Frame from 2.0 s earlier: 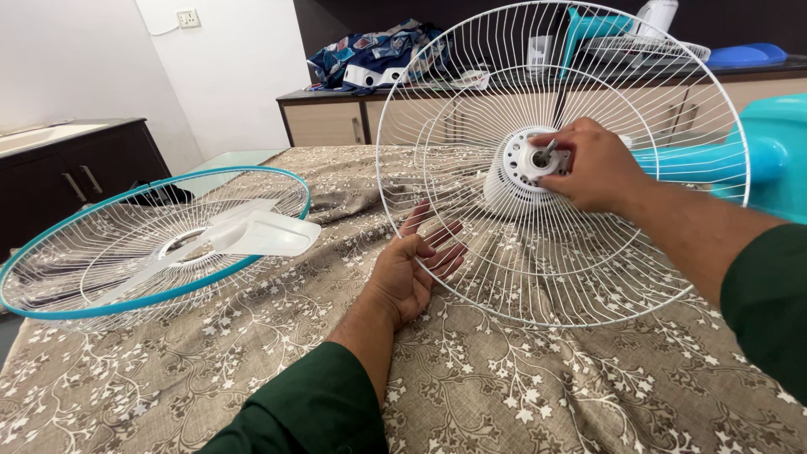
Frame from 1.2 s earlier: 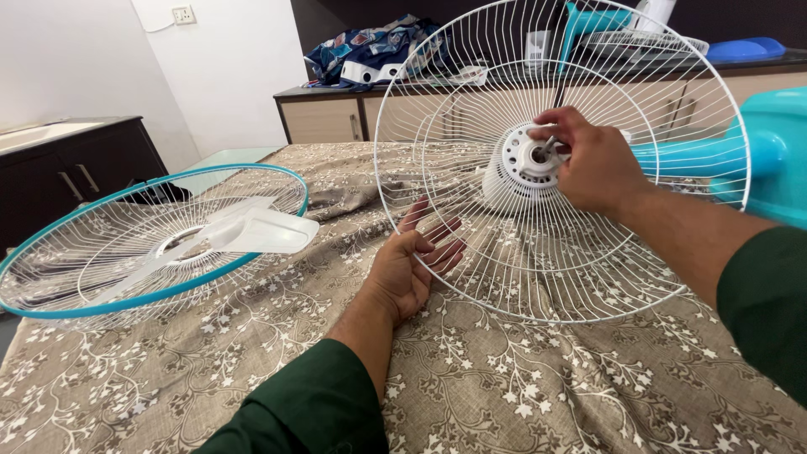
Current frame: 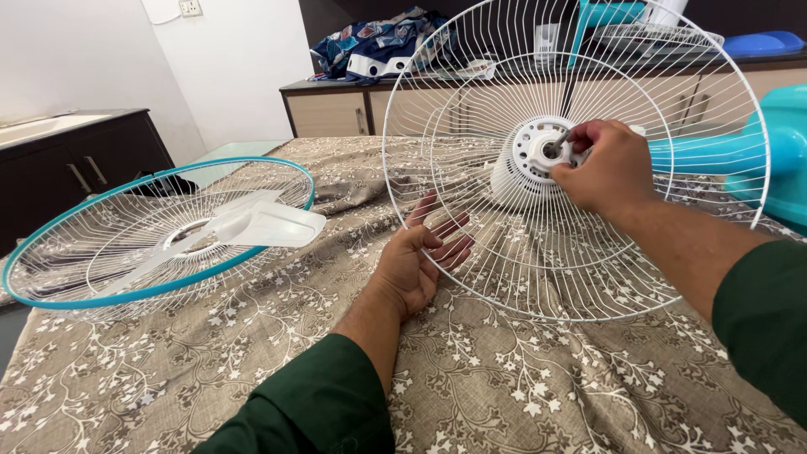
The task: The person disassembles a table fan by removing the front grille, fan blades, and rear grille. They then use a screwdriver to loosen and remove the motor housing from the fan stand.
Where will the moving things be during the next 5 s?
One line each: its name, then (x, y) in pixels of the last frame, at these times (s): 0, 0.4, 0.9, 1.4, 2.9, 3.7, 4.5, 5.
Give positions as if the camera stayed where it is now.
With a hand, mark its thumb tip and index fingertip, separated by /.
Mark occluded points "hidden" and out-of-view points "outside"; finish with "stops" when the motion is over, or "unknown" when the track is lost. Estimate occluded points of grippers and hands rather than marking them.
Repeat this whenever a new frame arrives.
white wire rear fan grille: (550, 151) (551, 153) (552, 151) (548, 152) (552, 153) (554, 153) (553, 161) (555, 173)
white plastic lock nut: (552, 150) (550, 153) (549, 150) (551, 151) (552, 154) (553, 153) (546, 161) (564, 176)
left hand: (434, 244)/(433, 195) (433, 245)/(434, 195) (432, 243)/(433, 194) (431, 243)/(434, 194) (433, 244)/(434, 193) (433, 244)/(436, 193) (431, 240)/(435, 197) (422, 233)/(430, 200)
right hand: (558, 168)/(574, 141) (573, 148)/(579, 142) (529, 175)/(544, 143) (532, 172)/(567, 137) (546, 184)/(536, 148) (546, 187)/(557, 137) (530, 178)/(541, 167) (548, 190)/(557, 186)

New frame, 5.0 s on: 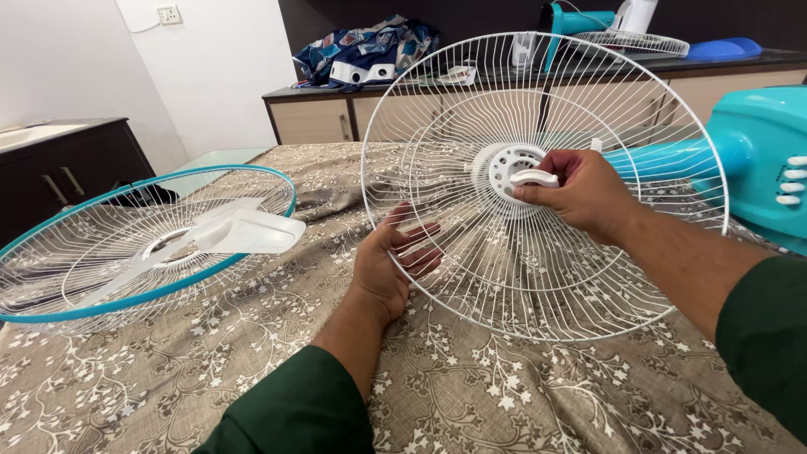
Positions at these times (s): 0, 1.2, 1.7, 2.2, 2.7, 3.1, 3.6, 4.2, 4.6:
white wire rear fan grille: (525, 177) (533, 211) (516, 183) (409, 144) (350, 123) (190, 169) outside outside outside
white plastic lock nut: (533, 179) (544, 198) (565, 160) (663, 169) (531, 277) (553, 292) (434, 278) (325, 265) (316, 224)
translucent white fan blade: (204, 233) (204, 233) (204, 233) (204, 233) (204, 233) (204, 233) (204, 233) (171, 241) (190, 203)
left hand: (400, 236)/(408, 204) (379, 240)/(400, 222) (353, 235)/(381, 219) (317, 223)/(332, 218) (272, 203)/(287, 202) (142, 205)/(165, 225) outside outside outside
right hand: (519, 193)/(528, 188) (528, 198)/(524, 210) (575, 141)/(563, 162) (637, 163)/(650, 167) (513, 280)/(534, 281) (520, 287)/(534, 291) (412, 278)/(420, 270) (291, 230)/(294, 263) (310, 192)/(301, 209)

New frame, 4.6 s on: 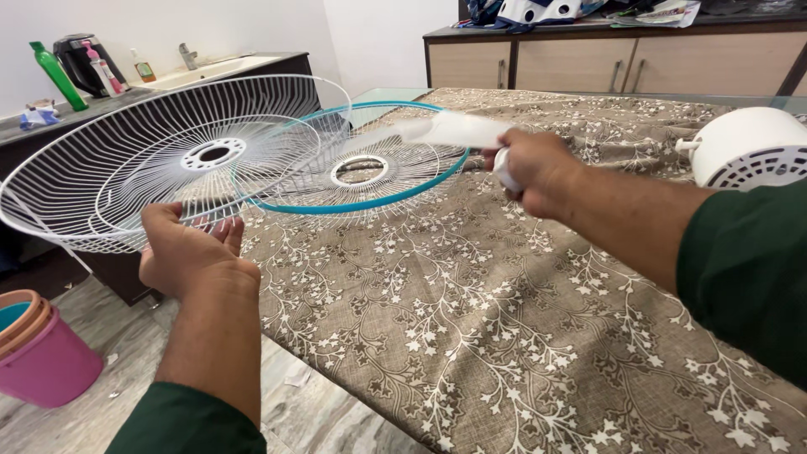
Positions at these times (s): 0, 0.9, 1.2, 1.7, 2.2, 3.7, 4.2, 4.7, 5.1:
white wire rear fan grille: (209, 155) (165, 116) (345, 122) (330, 145) (352, 159) (382, 158) stops
white plastic lock nut: (506, 170) (518, 130) (520, 160) (578, 237) (505, 271) (470, 238) stops
translucent white fan blade: (403, 131) (406, 37) (382, 99) (375, 136) (406, 130) (409, 140) stops
teal fan stand with white motor: (763, 151) (763, 151) (763, 151) (763, 151) (763, 151) (763, 151) (763, 151) outside outside
left hand: (170, 207)/(185, 223) (162, 190)/(156, 197) (295, 168)/(301, 187) (319, 146)/(308, 179) (342, 146)/(346, 192) (673, 234)/(646, 217) (789, 202)/(765, 226) (765, 168)/(778, 207) (797, 170)/outside
right hand: (505, 136)/(490, 152) (532, 75)/(516, 86) (516, 93)/(498, 137) (560, 210)/(556, 231) (530, 265)/(531, 254) outside outside outside outside

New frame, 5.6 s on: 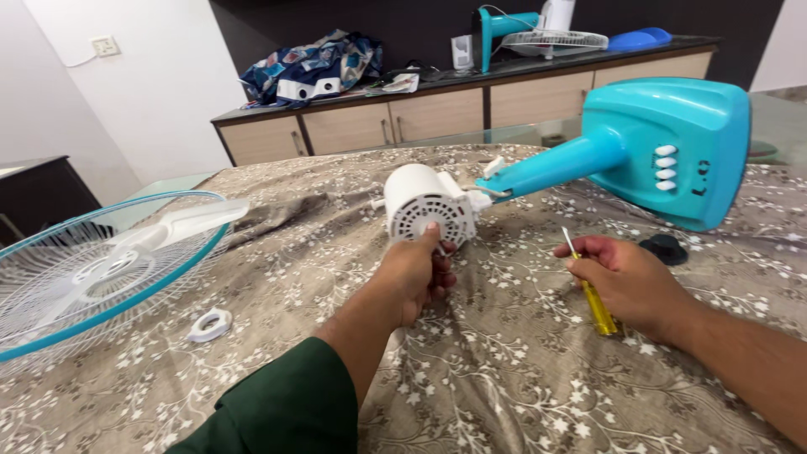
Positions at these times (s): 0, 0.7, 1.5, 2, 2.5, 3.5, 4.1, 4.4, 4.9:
yellow screwdriver: (590, 290) (467, 273) (461, 269) (461, 267) (461, 265) (466, 259) (464, 263) (457, 257) (455, 267)
left hand: (434, 226)/(449, 252) (478, 299)/(464, 282) (480, 289)/(458, 272) (476, 285)/(461, 272) (476, 282)/(458, 270) (459, 256)/(477, 271) (456, 256)/(468, 272) (452, 261)/(467, 268) (463, 265)/(471, 267)
right hand: (569, 266)/(556, 260) (459, 247)/(456, 258) (456, 244)/(456, 252) (460, 241)/(457, 252) (461, 237)/(455, 253) (463, 243)/(453, 261) (464, 245)/(452, 259) (467, 244)/(454, 262) (455, 251)/(449, 265)

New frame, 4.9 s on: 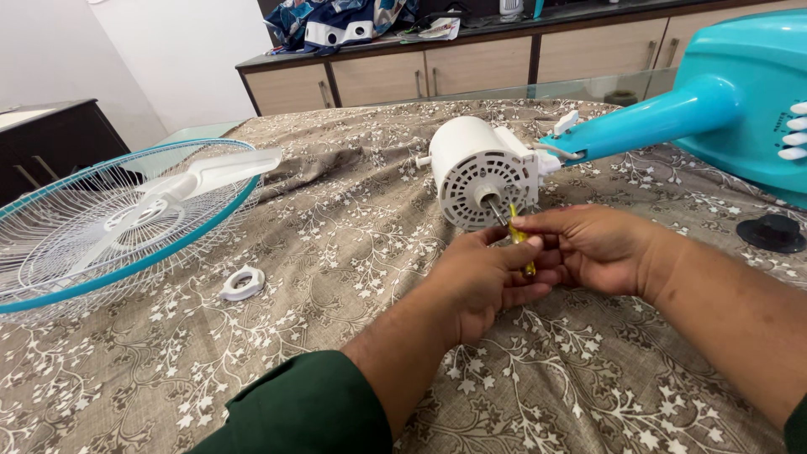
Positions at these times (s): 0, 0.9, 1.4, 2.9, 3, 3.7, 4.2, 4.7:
yellow screwdriver: (520, 237) (526, 210) (528, 209) (502, 214) (496, 216) (491, 201) (495, 214) (498, 213)
left hand: (534, 236)/(539, 238) (514, 211)/(498, 219) (512, 209)/(496, 217) (543, 253)/(495, 232) (536, 256)/(491, 251) (498, 204)/(495, 241) (503, 192)/(500, 225) (490, 198)/(510, 216)
right hand: (521, 219)/(510, 235) (530, 193)/(521, 208) (536, 195)/(522, 199) (521, 197)/(514, 211) (521, 196)/(517, 224) (498, 201)/(514, 233) (502, 205)/(508, 237) (503, 201)/(519, 232)

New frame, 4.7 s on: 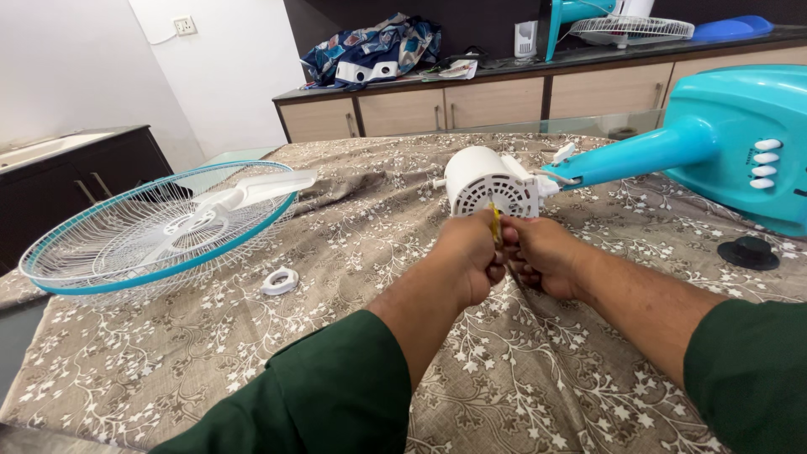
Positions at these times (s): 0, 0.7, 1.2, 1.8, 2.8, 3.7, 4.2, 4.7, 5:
yellow screwdriver: (496, 224) (517, 221) (510, 209) (519, 204) (515, 200) (513, 204) (512, 206) (540, 251) (536, 251)
left hand: (489, 212)/(505, 227) (498, 203)/(483, 224) (482, 219)/(486, 160) (478, 223)/(487, 163) (480, 223)/(487, 164) (479, 220)/(486, 163) (478, 227)/(484, 163) (489, 213)/(498, 223) (498, 217)/(509, 226)
right hand: (500, 216)/(513, 240) (518, 210)/(511, 234) (517, 204)/(520, 225) (515, 211)/(526, 202) (504, 204)/(526, 200) (513, 200)/(531, 213) (509, 215)/(527, 214) (539, 233)/(529, 250) (539, 235)/(525, 249)

